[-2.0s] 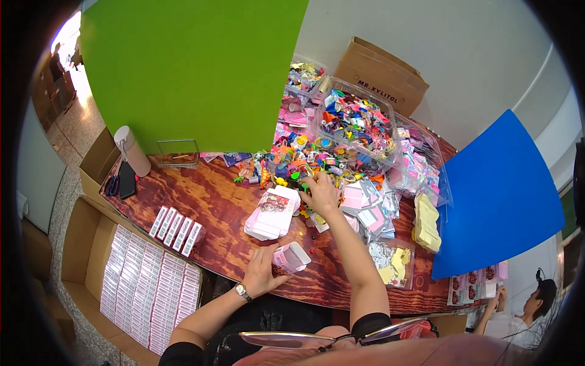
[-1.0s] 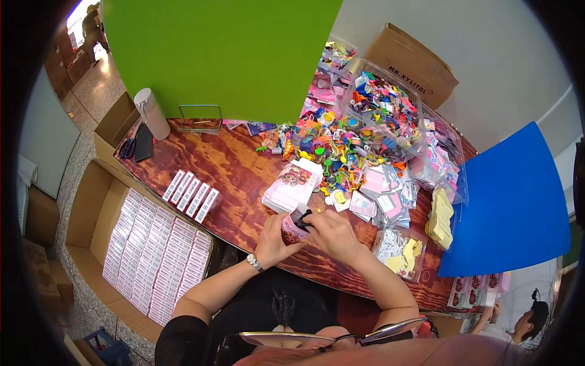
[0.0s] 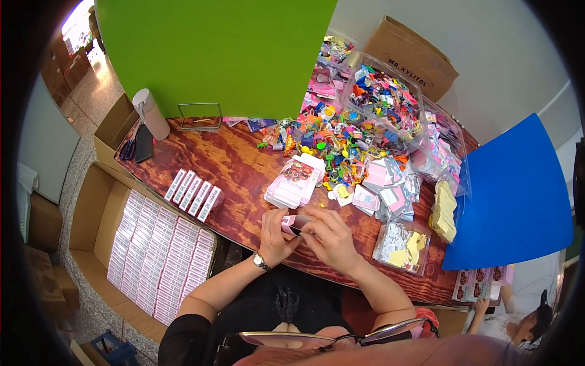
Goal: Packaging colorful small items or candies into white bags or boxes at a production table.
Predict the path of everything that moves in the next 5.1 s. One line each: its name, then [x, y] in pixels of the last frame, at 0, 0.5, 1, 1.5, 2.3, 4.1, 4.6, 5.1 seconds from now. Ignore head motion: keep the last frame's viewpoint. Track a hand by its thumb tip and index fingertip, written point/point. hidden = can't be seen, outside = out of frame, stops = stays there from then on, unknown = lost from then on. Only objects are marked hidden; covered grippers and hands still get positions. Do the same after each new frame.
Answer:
pink printed carton: [292, 225] [288, 227] [287, 224] [288, 222] [298, 229] [315, 238] [317, 237] [323, 233]
small yellow paper piece: hidden hidden hidden hidden hidden hidden [405, 255] [332, 232]
left hand: [299, 234]/[287, 209] [295, 232]/[284, 212] [293, 233]/[283, 210] [301, 237]/[282, 209] [303, 243]/[290, 214] [316, 254]/[311, 223] [316, 253]/[312, 222] [327, 248]/[320, 217]
right hand: [307, 234]/[308, 226] [303, 232]/[305, 227] [304, 233]/[303, 223] [300, 240]/[301, 216] [331, 201]/[332, 196] [395, 257]/[395, 249] [401, 254]/[403, 251] [342, 234]/[346, 224]

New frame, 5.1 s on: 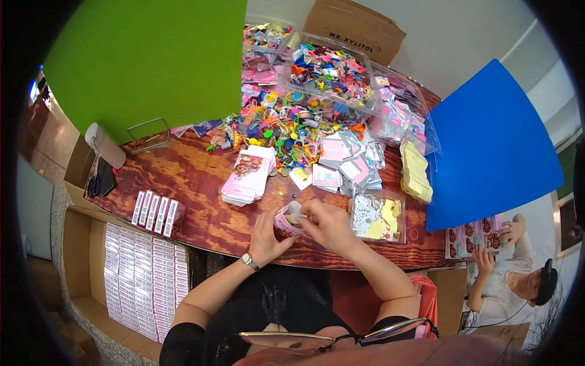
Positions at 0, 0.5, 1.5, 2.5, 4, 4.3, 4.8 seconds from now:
pink printed carton: [287, 221] [278, 217] [278, 216] [268, 221] [269, 226] [267, 222] [237, 223]
small yellow paper piece: [292, 219] [279, 218] [280, 221] hidden hidden hidden hidden
left hand: [295, 236]/[279, 206] [288, 231]/[264, 197] [289, 235]/[267, 203] [282, 234]/[261, 201] [280, 238]/[246, 199] [278, 239]/[249, 200] [240, 234]/[226, 203]
right hand: [303, 219]/[304, 208] [294, 228]/[290, 213] [292, 230]/[290, 215] [282, 220]/[279, 210] [282, 234]/[280, 212] [272, 231]/[267, 209] [254, 226]/[249, 204]

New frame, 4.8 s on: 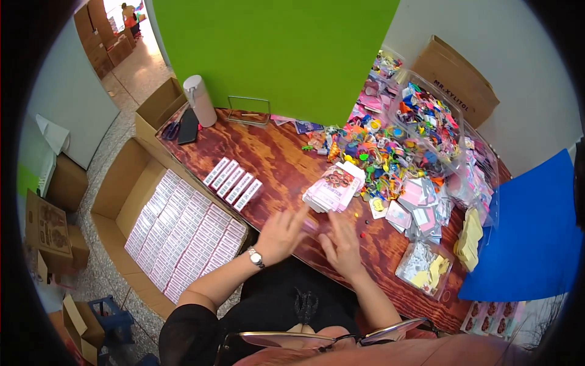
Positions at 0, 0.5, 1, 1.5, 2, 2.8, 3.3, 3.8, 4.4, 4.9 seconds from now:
pink printed carton: [309, 224] [258, 193] [252, 202] stops
pink printed carton: [335, 187] [331, 185] [315, 192] [318, 207] [333, 218] [324, 219] [325, 228] [324, 238] [326, 232] [327, 233]
left hand: [304, 235]/[307, 203] [260, 197]/[266, 178] [324, 210]/[312, 182] [329, 228]/[308, 189] [324, 231]/[324, 210] [318, 226]/[319, 199] [318, 236]/[319, 199] [332, 255]/[329, 213] [330, 248]/[325, 214] [330, 250]/[326, 214]
right hand: [322, 234]/[328, 212] [324, 216]/[325, 203] [321, 240]/[318, 229] [328, 241]/[328, 230] [351, 220]/[349, 212] [332, 233]/[331, 219] [328, 237]/[332, 220] [338, 233]/[334, 223] [368, 215]/[389, 208] [380, 208]/[391, 204]

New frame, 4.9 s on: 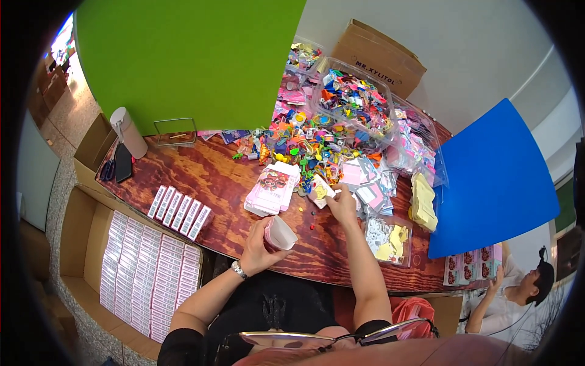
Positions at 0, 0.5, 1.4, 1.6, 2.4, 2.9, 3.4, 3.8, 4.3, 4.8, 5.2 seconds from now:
white card with yellow figure: [321, 191] [310, 213] hidden hidden hidden hidden hidden hidden hidden hidden hidden
small plastic toy: hidden hidden hidden hidden hidden hidden hidden [304, 186] [299, 220] hidden hidden
right hand: [326, 197]/[335, 190] [335, 214]/[335, 206] [293, 248]/[282, 232] [290, 256]/[278, 237] [306, 201]/[317, 189] [306, 201]/[316, 194] [314, 196]/[318, 189] [299, 193]/[304, 185] [305, 224]/[301, 214] [296, 239]/[296, 234] [295, 238]/[292, 229]

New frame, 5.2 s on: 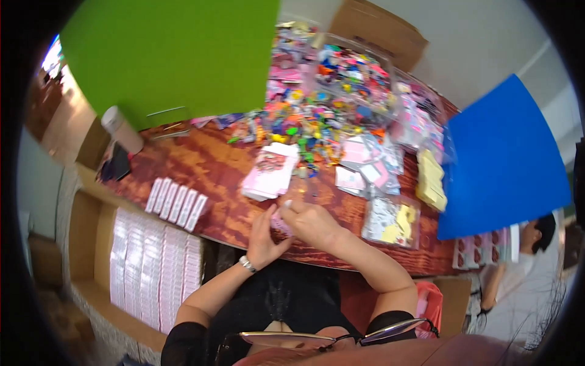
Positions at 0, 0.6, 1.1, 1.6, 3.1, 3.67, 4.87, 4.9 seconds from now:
pink printed carton: [282, 221] [295, 227] [297, 227] [297, 229] [300, 230] [300, 225] [291, 221] [290, 221]
small white paper piece: hidden hidden hidden [384, 202] [396, 218] [308, 219] hidden hidden
left hand: [288, 239]/[272, 206] [297, 244]/[287, 209] [298, 245]/[290, 210] [297, 245]/[289, 211] [300, 246]/[293, 212] [306, 238]/[295, 207] [301, 234]/[286, 210] [301, 234]/[286, 210]
right hand: [290, 222]/[287, 213] [379, 224]/[381, 218] [376, 222]/[379, 218] [387, 209]/[387, 205] [398, 214]/[398, 211] [315, 220]/[314, 213] [303, 227]/[300, 215] [304, 226]/[301, 215]

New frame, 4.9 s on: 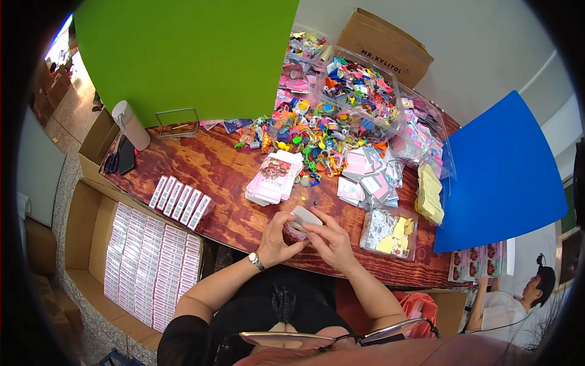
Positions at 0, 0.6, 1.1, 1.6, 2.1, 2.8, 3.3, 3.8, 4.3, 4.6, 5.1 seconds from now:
pink printed carton: [297, 226] [293, 226] [293, 227] [293, 227] [278, 227] [210, 206] [207, 215] stops
pink printed carton: [274, 176] [274, 176] [274, 176] [274, 176] [274, 176] [273, 179] [277, 181] [271, 199] [282, 213] [290, 220] [290, 224]
left hand: [305, 241]/[294, 216] [300, 241]/[284, 206] [298, 242]/[283, 200] [299, 242]/[277, 201] [285, 242]/[266, 203] [215, 213]/[213, 194] [245, 207]/[238, 188] [283, 217]/[268, 190] [292, 236]/[278, 197] [297, 244]/[283, 203] [298, 249]/[286, 206]
right hand: [310, 232]/[307, 221] [306, 228]/[304, 218] [304, 231]/[296, 220] [306, 234]/[304, 216] [285, 235]/[283, 212] [276, 210]/[272, 192] [284, 210]/[277, 198] [306, 246]/[300, 238] [379, 233]/[385, 214] [393, 236]/[399, 220] [396, 238]/[400, 229]

